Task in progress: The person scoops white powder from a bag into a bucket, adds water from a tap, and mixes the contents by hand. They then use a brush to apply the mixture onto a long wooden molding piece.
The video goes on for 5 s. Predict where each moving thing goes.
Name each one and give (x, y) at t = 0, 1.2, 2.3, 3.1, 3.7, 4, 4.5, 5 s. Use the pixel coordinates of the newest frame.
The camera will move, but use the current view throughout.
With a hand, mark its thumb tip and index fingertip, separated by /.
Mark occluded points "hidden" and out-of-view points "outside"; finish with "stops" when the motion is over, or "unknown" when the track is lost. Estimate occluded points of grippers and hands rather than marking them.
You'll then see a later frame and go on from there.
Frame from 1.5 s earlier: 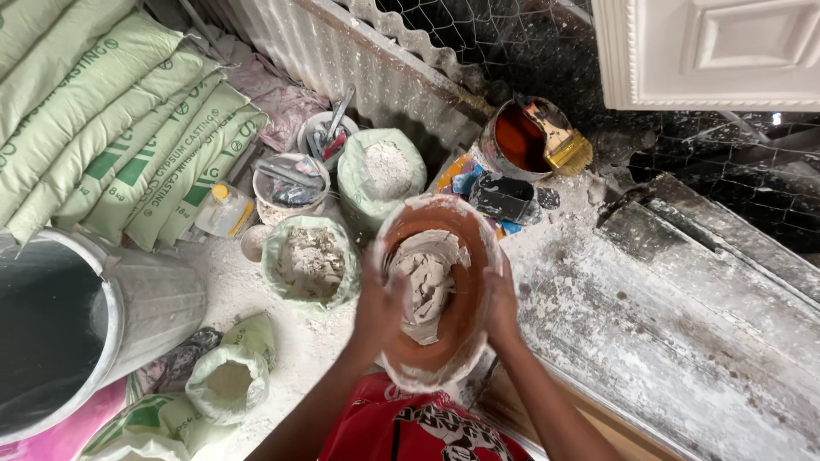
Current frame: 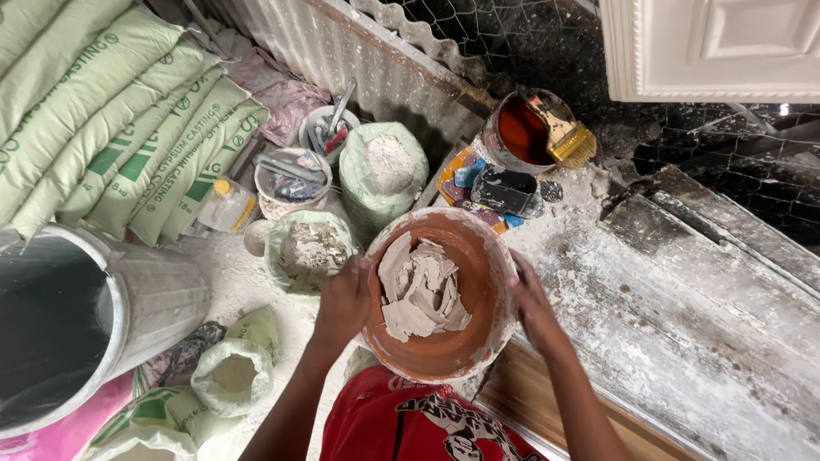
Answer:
orange plastic bucket: (438, 295) (409, 276) (201, 277) (258, 290) (348, 327) (447, 313) (603, 295) (621, 281)
left hand: (364, 258)/(362, 257) (341, 260)/(355, 251) (106, 333)/(132, 312) (254, 398)/(217, 348) (228, 340)/(273, 314) (348, 271)/(377, 265) (512, 194)/(503, 176) (535, 209)/(538, 195)
right hand: (511, 279)/(514, 257) (471, 266)/(468, 265) (270, 260)/(253, 267) (333, 296)/(310, 281) (417, 322)/(414, 303) (509, 319)/(504, 302) (669, 314)/(645, 303) (688, 294)/(664, 294)

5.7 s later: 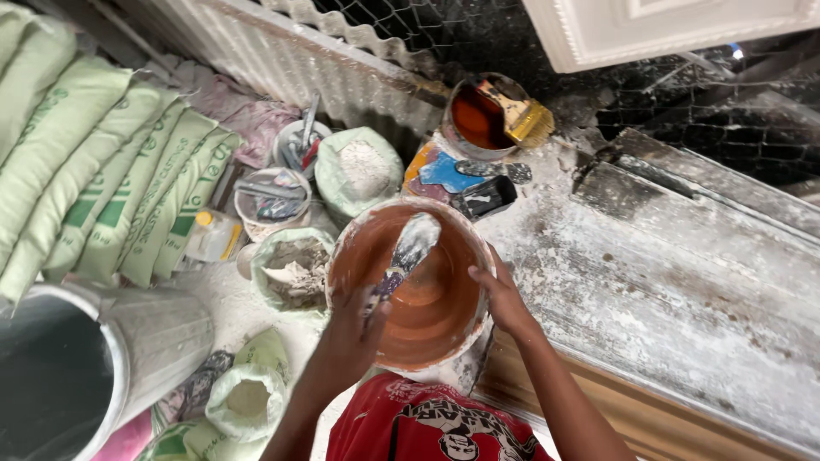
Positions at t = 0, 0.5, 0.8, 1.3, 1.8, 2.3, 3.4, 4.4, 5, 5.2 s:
orange plastic bucket: (411, 283) (355, 330) (361, 340) (348, 336) (378, 304) (353, 302) (307, 291) (343, 295) (340, 292) (335, 292)
plaster-stained putty knife: (402, 260) (384, 315) (392, 315) (366, 309) (362, 303) (347, 273) (336, 266) (300, 261) (314, 345) (290, 335)
left hand: (384, 309)/(372, 284) (380, 311)/(387, 316) (396, 316)/(398, 323) (361, 338)/(360, 317) (357, 348)/(344, 304) (354, 313)/(358, 318) (327, 284)/(324, 285) (274, 287)/(278, 263) (302, 355)/(326, 326) (273, 357)/(295, 323)
right hand: (475, 268)/(483, 241) (409, 309)/(397, 260) (408, 319)/(385, 267) (378, 290)/(377, 254) (428, 248)/(412, 230) (389, 223)/(381, 223) (351, 215)/(342, 217) (356, 218)/(361, 215) (361, 246)/(341, 213) (362, 247)/(347, 217)

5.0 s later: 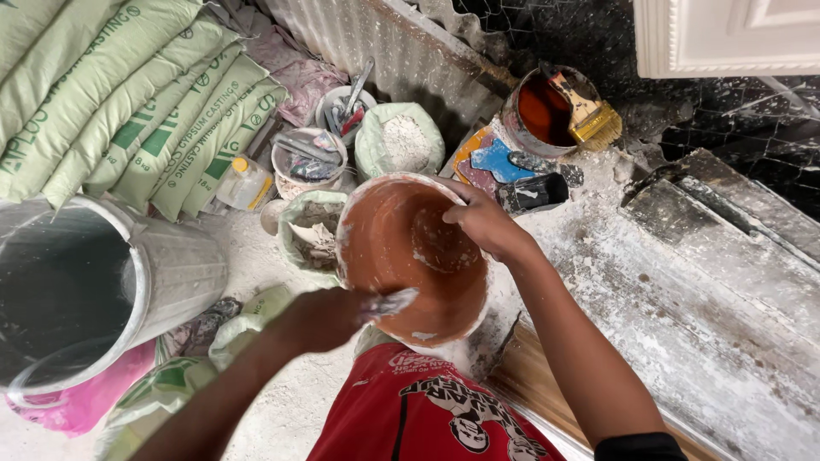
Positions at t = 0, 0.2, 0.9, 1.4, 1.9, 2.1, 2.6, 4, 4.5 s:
orange plastic bucket: (414, 259) (407, 258) (384, 291) (343, 196) (271, 169) (275, 161) (430, 204) (603, 284) (565, 277)
plaster-stained putty knife: (384, 305) (361, 292) (408, 293) hidden hidden hidden hidden (445, 183) (478, 172)
left hand: (373, 312)/(397, 289) (342, 308)/(365, 280) (401, 314)/(408, 300) (358, 269)/(361, 241) (285, 224)/(263, 204) (283, 224)/(261, 204) (280, 227)/(275, 231) (430, 191)/(433, 174) (489, 155)/(485, 143)
right hand: (446, 217)/(429, 180) (445, 218)/(432, 186) (420, 252)/(395, 213) (365, 283)/(328, 282) (298, 276)/(273, 283) (295, 261)/(274, 266) (479, 206)/(494, 169) (647, 330)/(673, 297) (614, 312)/(623, 290)

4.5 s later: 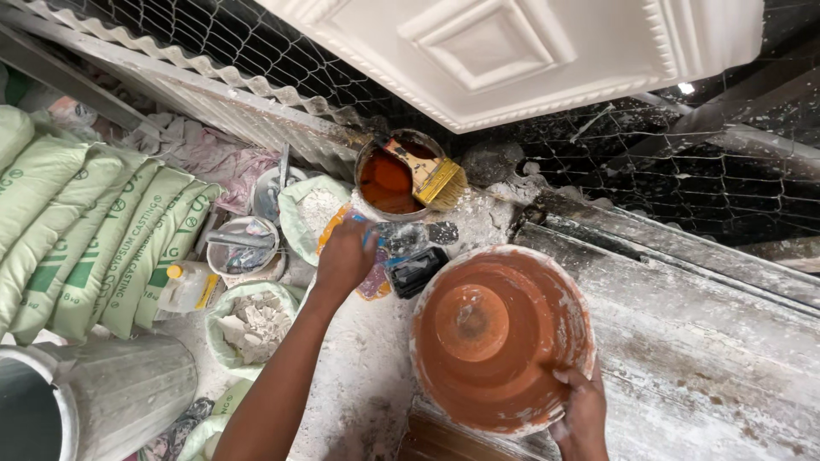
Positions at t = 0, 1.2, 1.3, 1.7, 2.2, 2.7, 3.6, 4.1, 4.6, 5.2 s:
orange plastic bucket: (502, 341) (479, 325) (477, 333) (331, 378) (253, 387) (247, 386) (241, 386) (234, 377) (226, 382) (252, 376)
wide yellow paintbrush: (427, 175) (369, 163) (343, 166) (151, 373) (251, 377) (209, 392) (251, 373) (213, 432) (247, 372) (213, 395)
left hand: (378, 232)/(374, 220) (380, 155)/(376, 137) (343, 156)/(335, 136) (143, 367)/(151, 326) (278, 371)/(281, 356) (233, 408)/(234, 388) (264, 387)/(269, 377) (219, 420)/(205, 391) (280, 385)/(262, 354) (232, 406)/(233, 388)
right hand: (560, 376)/(571, 344) (540, 359)/(525, 355) (532, 383)/(519, 378) (393, 439)/(412, 403) outside/(315, 402) outside/(311, 403) outside/(307, 401) (260, 457)/(304, 393) (271, 454)/(296, 389) (278, 442)/(326, 394)

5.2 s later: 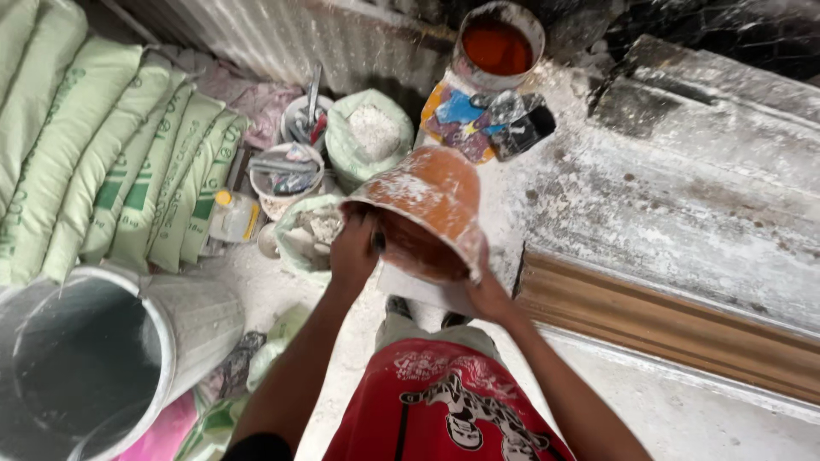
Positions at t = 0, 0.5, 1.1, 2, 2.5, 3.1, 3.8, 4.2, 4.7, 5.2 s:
orange plastic bucket: (418, 215) (418, 211) (431, 211) (433, 215) (431, 212) (429, 224) (456, 200) (467, 187) (474, 176) (474, 176)
wide yellow paintbrush: (378, 239) (407, 231) (421, 266) (415, 265) (414, 212) (462, 250) (457, 214) (452, 38) (505, 3) outside
left hand: (401, 243)/(400, 229) (425, 211)/(422, 199) (451, 275)/(441, 255) (444, 266)/(441, 251) (416, 218)/(408, 205) (455, 223)/(456, 214) (464, 227)/(453, 222) (463, 31)/(461, 13) (516, 11)/(503, 7) (519, 2)/outside
right hand: (451, 264)/(487, 222) (468, 263)/(482, 204) (463, 274)/(495, 227) (461, 269)/(498, 233) (477, 194)/(475, 165) (453, 189)/(436, 165) (512, 162)/(495, 152) (535, 182)/(522, 177) (522, 190)/(512, 179) (514, 175)/(504, 177)

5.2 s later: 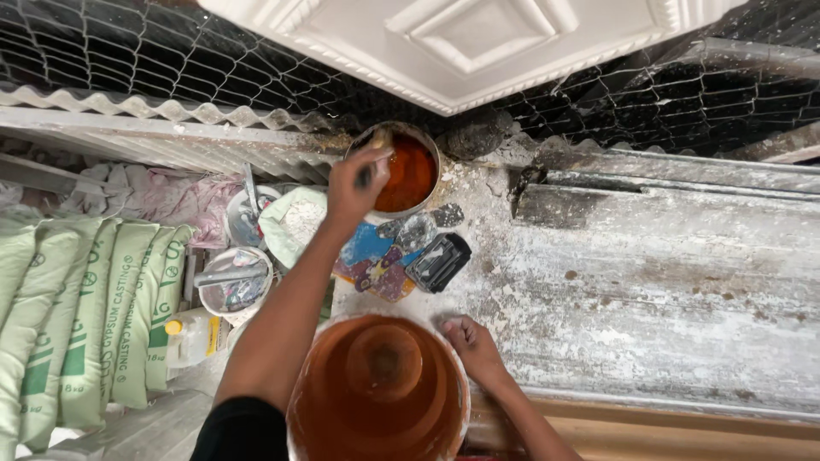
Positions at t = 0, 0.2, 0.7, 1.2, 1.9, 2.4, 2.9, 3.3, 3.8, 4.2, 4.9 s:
wide yellow paintbrush: (373, 156) (350, 162) (450, 396) outside outside outside outside outside outside outside outside
left hand: (395, 165)/(395, 147) (361, 152)/(363, 137) (427, 417)/(428, 374) outside outside outside outside outside outside outside outside
right hand: (443, 322)/(436, 320) (450, 328)/(446, 324) outside outside outside outside outside outside outside outside outside

